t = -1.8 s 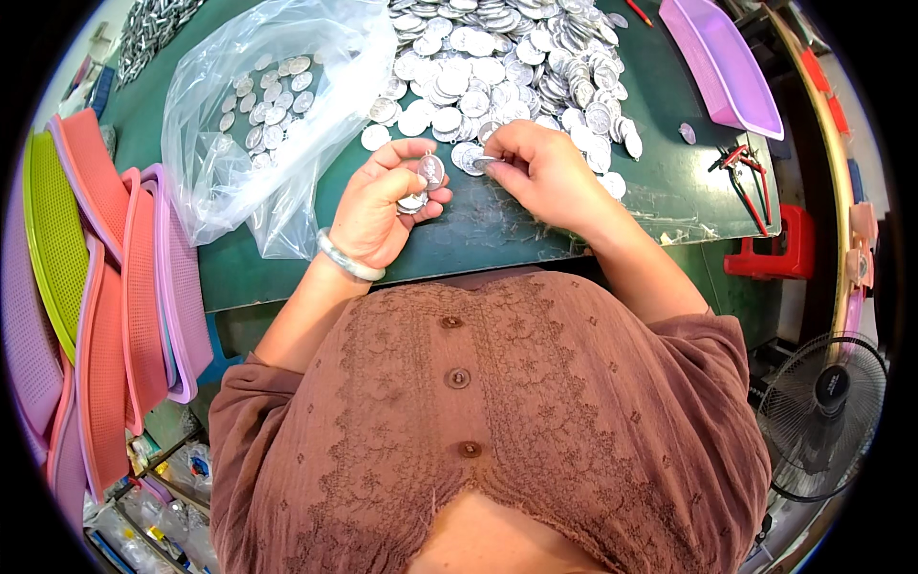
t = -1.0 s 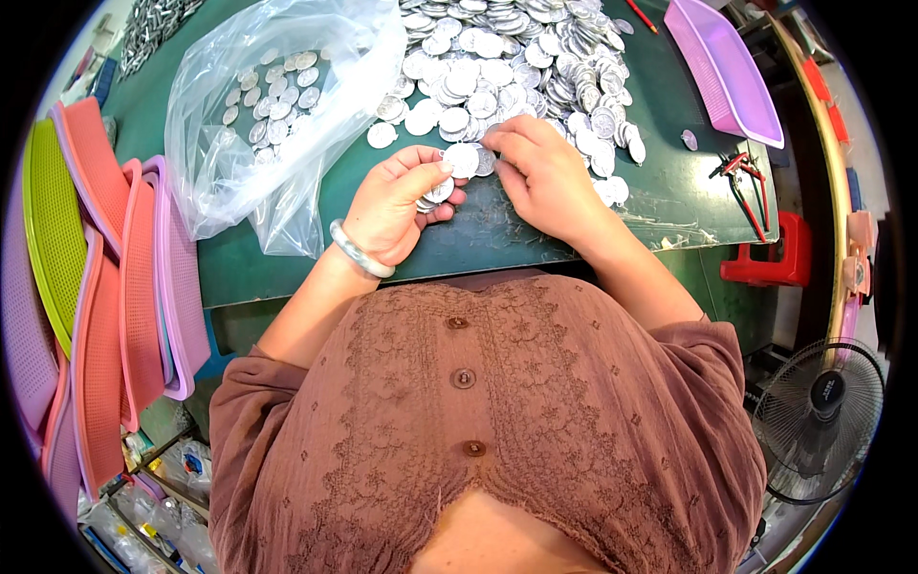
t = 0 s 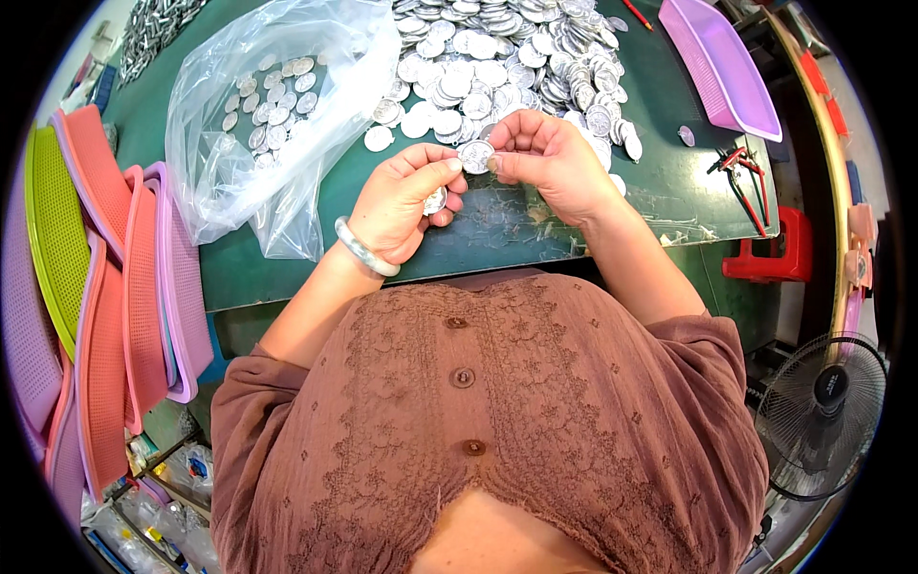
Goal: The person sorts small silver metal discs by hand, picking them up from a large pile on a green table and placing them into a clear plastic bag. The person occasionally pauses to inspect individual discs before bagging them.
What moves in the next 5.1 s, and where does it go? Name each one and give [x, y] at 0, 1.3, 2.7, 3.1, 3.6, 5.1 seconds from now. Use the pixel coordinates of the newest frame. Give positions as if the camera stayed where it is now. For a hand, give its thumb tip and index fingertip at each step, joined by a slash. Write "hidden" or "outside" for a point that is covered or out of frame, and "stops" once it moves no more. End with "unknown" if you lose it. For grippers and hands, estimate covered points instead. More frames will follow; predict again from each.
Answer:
stack of silver discs: [433, 201] [426, 194] [428, 192] [438, 193] [466, 189] [516, 205]
silver disc: hidden hidden [602, 192] [602, 192] [607, 194] [571, 163]
left hand: [454, 161]/[460, 162] [453, 173]/[454, 151] [453, 170]/[453, 144] [449, 169]/[466, 143] [468, 159]/[487, 145] [550, 172]/[546, 171]
right hand: [492, 163]/[491, 146] [508, 134]/[503, 154] [599, 124]/[595, 134] [608, 170]/[621, 179] [599, 203]/[609, 188] [584, 177]/[585, 137]

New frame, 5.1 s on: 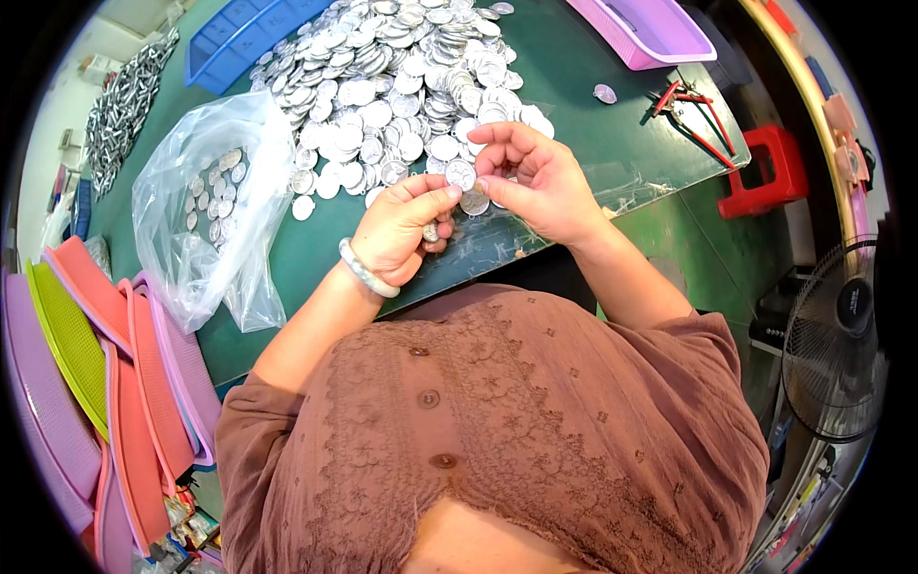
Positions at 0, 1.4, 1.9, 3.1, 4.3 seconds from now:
stack of silver discs: [430, 231] [405, 212] [365, 214] [342, 229] [344, 221]
silver disc: [460, 175] [438, 167] [351, 89] hidden hidden
left hand: [453, 189]/[451, 189] [416, 161]/[423, 180] [352, 176]/[385, 174] [330, 196]/[353, 188] [321, 190]/[359, 172]
right hand: [483, 183]/[473, 142] [455, 181]/[441, 149] [358, 78]/[354, 86] [410, 120]/[384, 113] [398, 108]/[392, 107]

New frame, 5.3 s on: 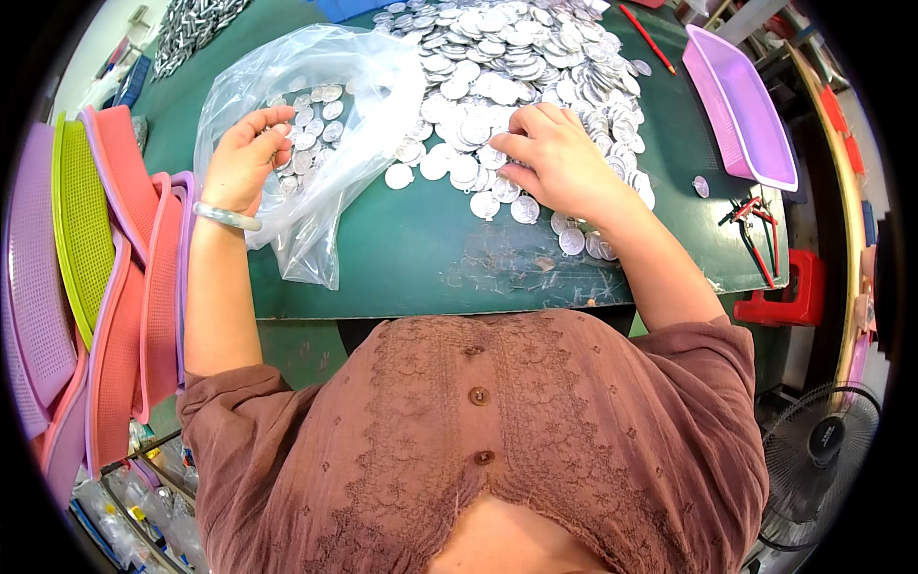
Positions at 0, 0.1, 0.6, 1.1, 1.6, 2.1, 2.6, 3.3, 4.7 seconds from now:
clear plastic bag: [307, 141] [307, 141] [303, 143] [314, 147] [308, 149] [308, 149] [309, 150] [298, 151] [314, 159]
left hand: [284, 128]/[295, 113] [287, 133]/[297, 121] [331, 205]/[354, 185] [327, 225]/[339, 207] [343, 244]/[358, 217] [343, 243]/[357, 216] [302, 230]/[308, 213] [283, 222]/[288, 206] [296, 203]/[284, 197]
right hand: [509, 170]/[501, 149] [516, 173]/[506, 150] [448, 116]/[415, 106] [405, 144]/[409, 150] [344, 136]/[313, 151] [351, 153]/[338, 159] [318, 154]/[294, 155] [315, 130]/[292, 138] [305, 146]/[293, 148]

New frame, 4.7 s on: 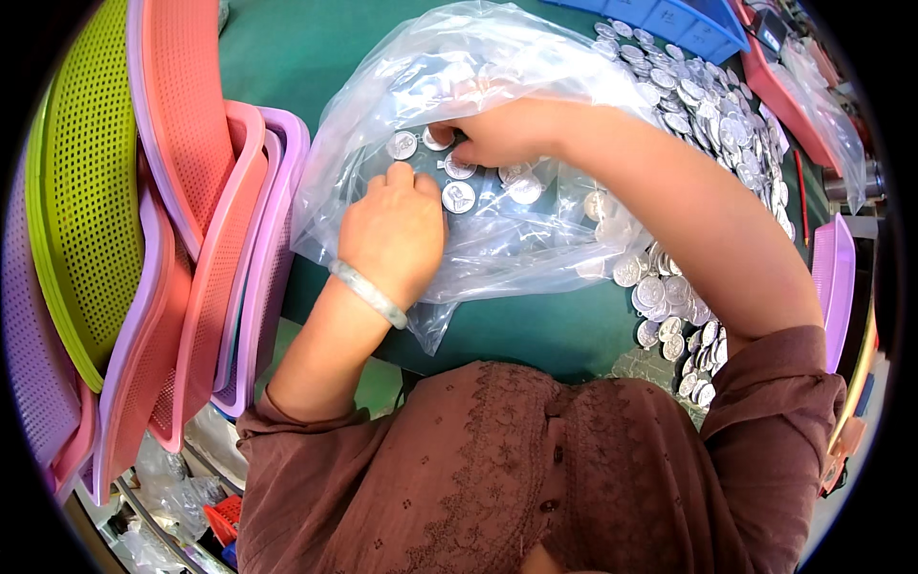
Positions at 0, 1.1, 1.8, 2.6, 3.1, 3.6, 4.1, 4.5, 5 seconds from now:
silver disc: hidden hidden hidden hidden hidden hidden [451, 134] [491, 178] [502, 204]
left hand: [431, 214]/[416, 198] [449, 216]/[428, 190] [458, 219]/[436, 195] [460, 200]/[445, 179] [458, 198]/[446, 176] [459, 197]/[446, 174] [461, 191]/[448, 174] [488, 207]/[520, 194] [481, 210]/[513, 217]
right hand: [466, 143]/[445, 134] [458, 110]/[452, 94] [521, 82]/[496, 73] [492, 83]/[467, 77] [462, 90]/[436, 79] [473, 84]/[452, 77] [478, 133]/[466, 123] [524, 225]/[515, 206] [541, 254]/[530, 247]

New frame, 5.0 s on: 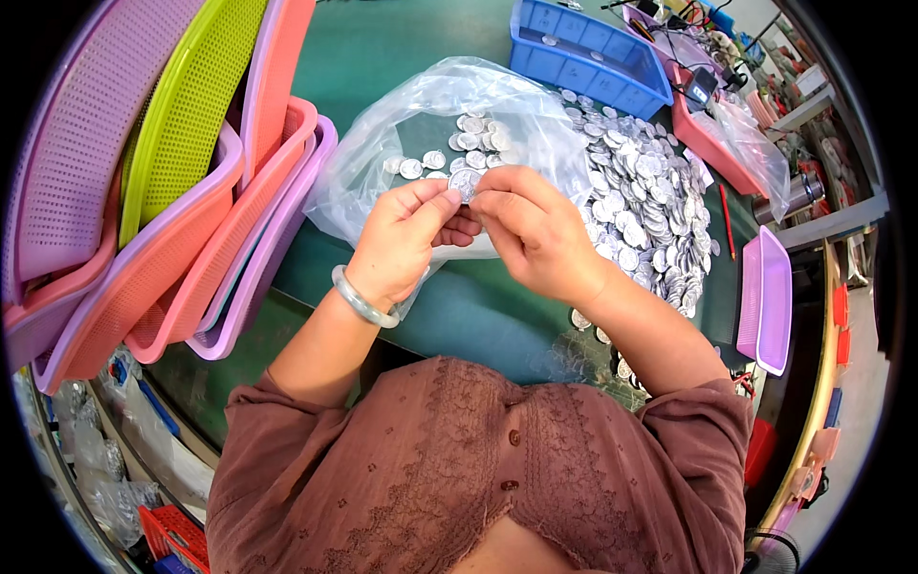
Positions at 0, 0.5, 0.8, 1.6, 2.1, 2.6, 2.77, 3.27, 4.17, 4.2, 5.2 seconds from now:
clear plastic bag: [448, 161] [446, 156] [449, 163] [459, 152] [455, 153] [451, 142] [451, 146] [453, 151] [453, 156] stops
left hand: [453, 191]/[472, 199] [445, 208]/[441, 200] [463, 220]/[462, 210] [471, 242]/[478, 223] [472, 240]/[476, 222] [472, 241]/[476, 223] [472, 241]/[476, 223] [472, 240]/[475, 223] [468, 233]/[474, 217] [467, 230]/[473, 214] [435, 174]/[432, 176]
right hand: [490, 218]/[483, 206] [486, 100]/[475, 83] [473, 107]/[458, 102] [467, 95]/[464, 91] [456, 106]/[453, 98] [448, 94]/[447, 89] [448, 111]/[446, 110] [462, 108]/[463, 106] [459, 123]/[456, 123] [458, 123]/[455, 122] [471, 156]/[464, 146]

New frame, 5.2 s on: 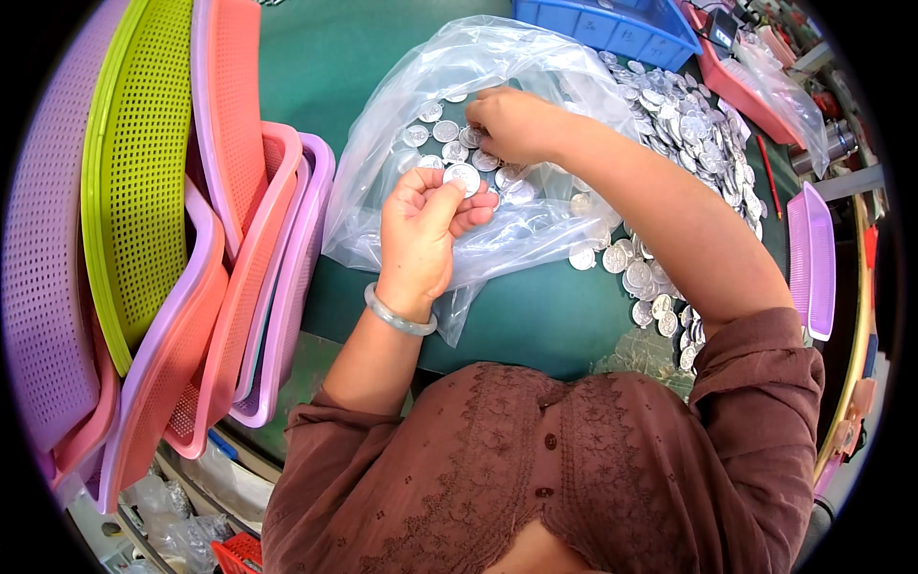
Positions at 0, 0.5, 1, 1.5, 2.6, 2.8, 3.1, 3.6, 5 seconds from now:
silver disc: [460, 179] [461, 181] [457, 190] [452, 194] [451, 201] [451, 202] [451, 201] [452, 202] [544, 225]
right hand: [494, 140]/[483, 128] [496, 122]/[475, 110] [485, 151]/[480, 134] [491, 141]/[476, 137] [507, 127]/[504, 126] [505, 135]/[503, 134] [503, 136]/[500, 133] [502, 162]/[496, 148] [615, 259]/[602, 242]

